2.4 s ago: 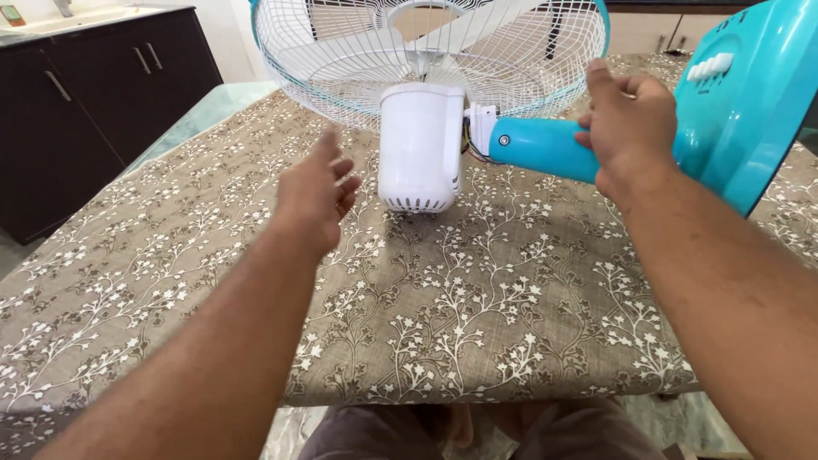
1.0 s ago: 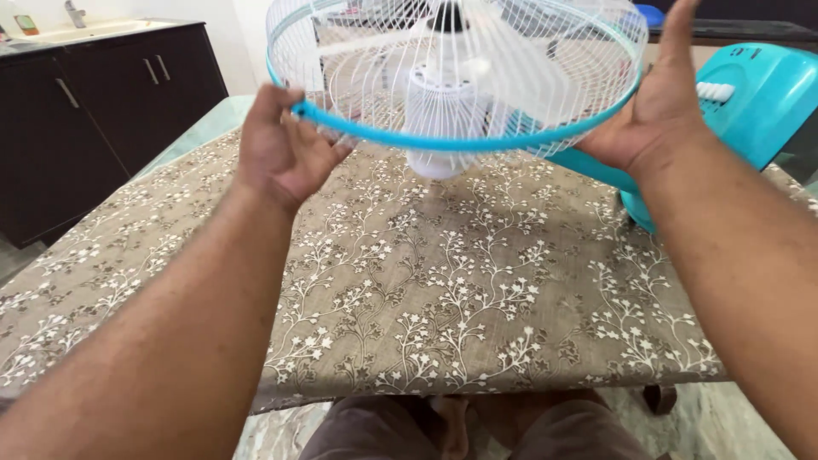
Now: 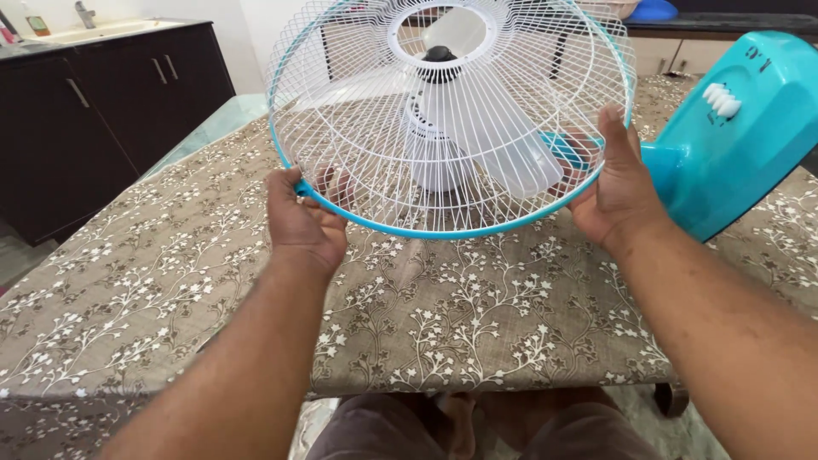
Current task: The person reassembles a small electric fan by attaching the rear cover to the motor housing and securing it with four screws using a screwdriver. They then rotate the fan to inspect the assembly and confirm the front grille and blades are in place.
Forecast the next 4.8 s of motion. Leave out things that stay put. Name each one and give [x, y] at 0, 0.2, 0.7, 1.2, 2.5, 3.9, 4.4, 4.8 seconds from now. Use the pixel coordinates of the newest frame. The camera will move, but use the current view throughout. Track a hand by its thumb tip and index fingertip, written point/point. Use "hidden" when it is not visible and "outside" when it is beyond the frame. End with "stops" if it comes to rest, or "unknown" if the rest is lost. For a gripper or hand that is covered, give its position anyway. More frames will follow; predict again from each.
teal and white electric table fan: [492, 128] [489, 131] [482, 143] [489, 140] [488, 147] [481, 142] [495, 115] [492, 120]
left hand: [290, 166]/[309, 163] [277, 173]/[308, 172] [301, 182]/[255, 188] [498, 276]/[485, 226] [510, 285]/[474, 227] [243, 152]/[287, 163] [269, 91]/[313, 101] [257, 67]/[306, 74]
right hand: [612, 108]/[583, 97] [631, 138]/[585, 133] [598, 180]/[584, 179] [604, 185]/[606, 195] [539, 237]/[523, 233] [629, 139]/[548, 142] [631, 91]/[561, 100] [661, 100]/[584, 102]

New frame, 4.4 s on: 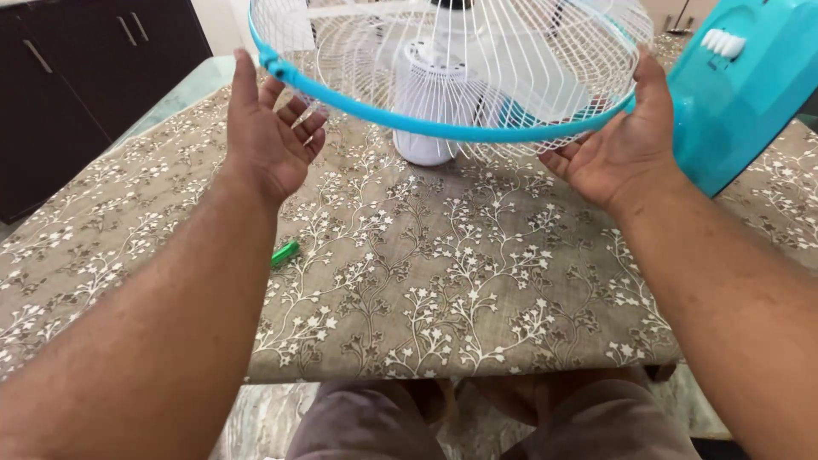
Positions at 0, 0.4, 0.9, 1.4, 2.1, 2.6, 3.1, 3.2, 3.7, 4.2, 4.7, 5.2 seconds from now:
teal and white electric table fan: [492, 83] [488, 89] [490, 96] [495, 104] [498, 116] [510, 121] [544, 78] [549, 67] [504, 54] [493, 109] [494, 100] [495, 94]
left hand: [234, 57]/[287, 70] [219, 29]/[280, 40] outside outside/[239, 59] [406, 134]/[403, 157] [432, 107]/[453, 128] outside/[488, 50] outside/[484, 36] outside/[441, 36] outside/[444, 48] [319, 47]/[307, 55] [324, 149]/[278, 184]
right hand: [648, 50]/[565, 64] [683, 59]/[590, 66] [707, 38]/[589, 25] [715, 27]/[613, 96] [632, 130]/[601, 171] [648, 127]/[615, 110] [746, 81]/[689, 55] [770, 61]/[706, 22] outside/[651, 2] [659, 37]/[615, 50] [652, 45]/[632, 72] [567, 134]/[544, 151]

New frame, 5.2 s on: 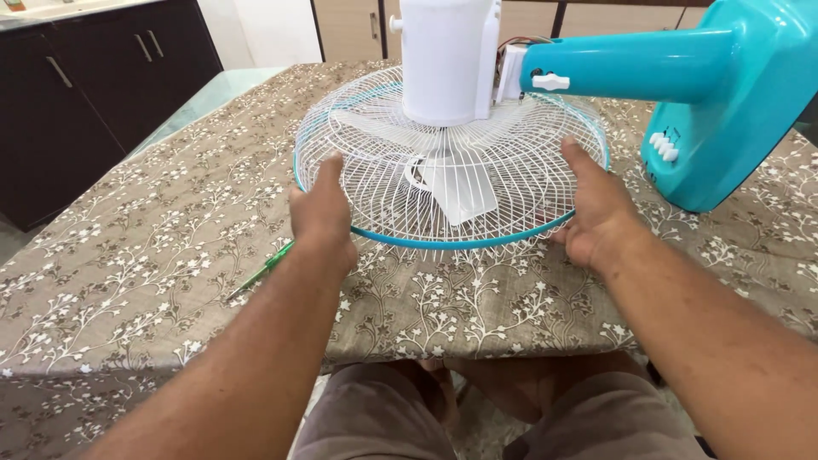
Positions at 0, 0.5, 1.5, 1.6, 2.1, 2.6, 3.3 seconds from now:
green-handled screwdriver: [262, 271] [262, 271] [291, 250] [291, 249] [275, 212] [268, 235] hidden
left hand: [338, 157]/[292, 190] [351, 174]/[307, 184] [296, 250]/[276, 243] [302, 256]/[287, 250] [292, 216]/[276, 206] [351, 269]/[330, 232] [340, 228]/[310, 194]
right hand: [571, 143]/[549, 159] [581, 147]/[564, 160] [597, 211]/[616, 207] [591, 217]/[616, 199] [573, 234]/[599, 205] [580, 277]/[594, 241] [614, 245]/[622, 208]

